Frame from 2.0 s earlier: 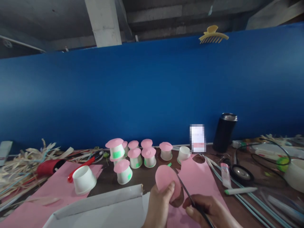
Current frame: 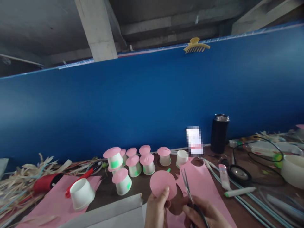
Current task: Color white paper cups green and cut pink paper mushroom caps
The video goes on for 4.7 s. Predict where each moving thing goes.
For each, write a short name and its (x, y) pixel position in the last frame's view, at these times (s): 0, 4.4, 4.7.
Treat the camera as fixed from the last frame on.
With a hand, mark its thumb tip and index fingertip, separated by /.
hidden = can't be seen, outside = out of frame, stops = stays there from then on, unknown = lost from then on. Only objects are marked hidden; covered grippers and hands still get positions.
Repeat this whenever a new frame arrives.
pink paper circle: (163, 184) (168, 190) (168, 191)
left hand: (168, 185)/(169, 188) (172, 189)/(177, 190) (173, 189)/(178, 192)

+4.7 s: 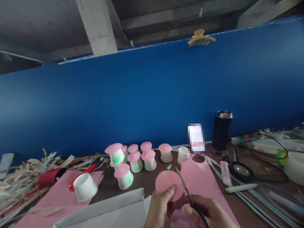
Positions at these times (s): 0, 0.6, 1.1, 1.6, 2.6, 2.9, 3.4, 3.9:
pink paper circle: (170, 186) (169, 185) (169, 185) (168, 183) (169, 184) (169, 184) (174, 185) (183, 190)
black-handled scissors: hidden hidden (189, 196) (188, 195) (189, 196) (189, 196) (198, 184) (200, 183)
left hand: (174, 184)/(179, 187) (174, 182)/(178, 185) (175, 184)/(180, 183) (172, 183)/(174, 185) (174, 184)/(176, 186) (174, 184)/(177, 186) (178, 190)/(179, 187) (182, 192)/(182, 189)

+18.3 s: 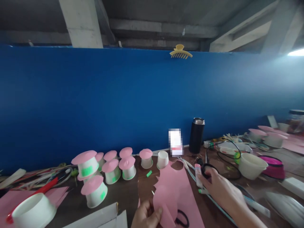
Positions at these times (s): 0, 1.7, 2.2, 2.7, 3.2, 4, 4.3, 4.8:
pink paper circle: hidden hidden (169, 187) (173, 185) (174, 183) stops
pink and white glue stick: (199, 175) (189, 175) (184, 177) (181, 174) (182, 179) (194, 179) (189, 182) (184, 182)
right hand: (201, 173)/(204, 176) (187, 174)/(179, 173) (182, 176)/(175, 177) (181, 174)/(173, 170) (180, 184)/(179, 183) (187, 186)/(188, 182) (185, 189)/(186, 184) (181, 189)/(182, 184)

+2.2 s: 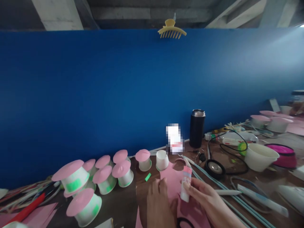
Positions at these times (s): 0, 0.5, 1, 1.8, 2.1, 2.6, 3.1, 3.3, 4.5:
pink paper circle: (171, 192) (175, 189) (175, 186) (173, 184) (173, 183) (173, 185) (170, 185) (169, 185) (169, 187)
pink and white glue stick: (186, 184) (183, 180) (185, 184) (200, 183) (194, 187) (188, 187) (179, 190) (177, 187) (178, 188)
left hand: (172, 197)/(167, 179) (175, 197)/(181, 194) (170, 185)/(175, 196) (172, 189)/(176, 200) (170, 187)/(173, 197) (169, 186)/(171, 197) (169, 186)/(170, 197) stops
right hand: (184, 181)/(177, 181) (183, 179)/(174, 174) (182, 190)/(182, 187) (191, 192)/(192, 185) (188, 196)/(190, 188) (184, 195)/(185, 189) (177, 197)/(176, 191) stops

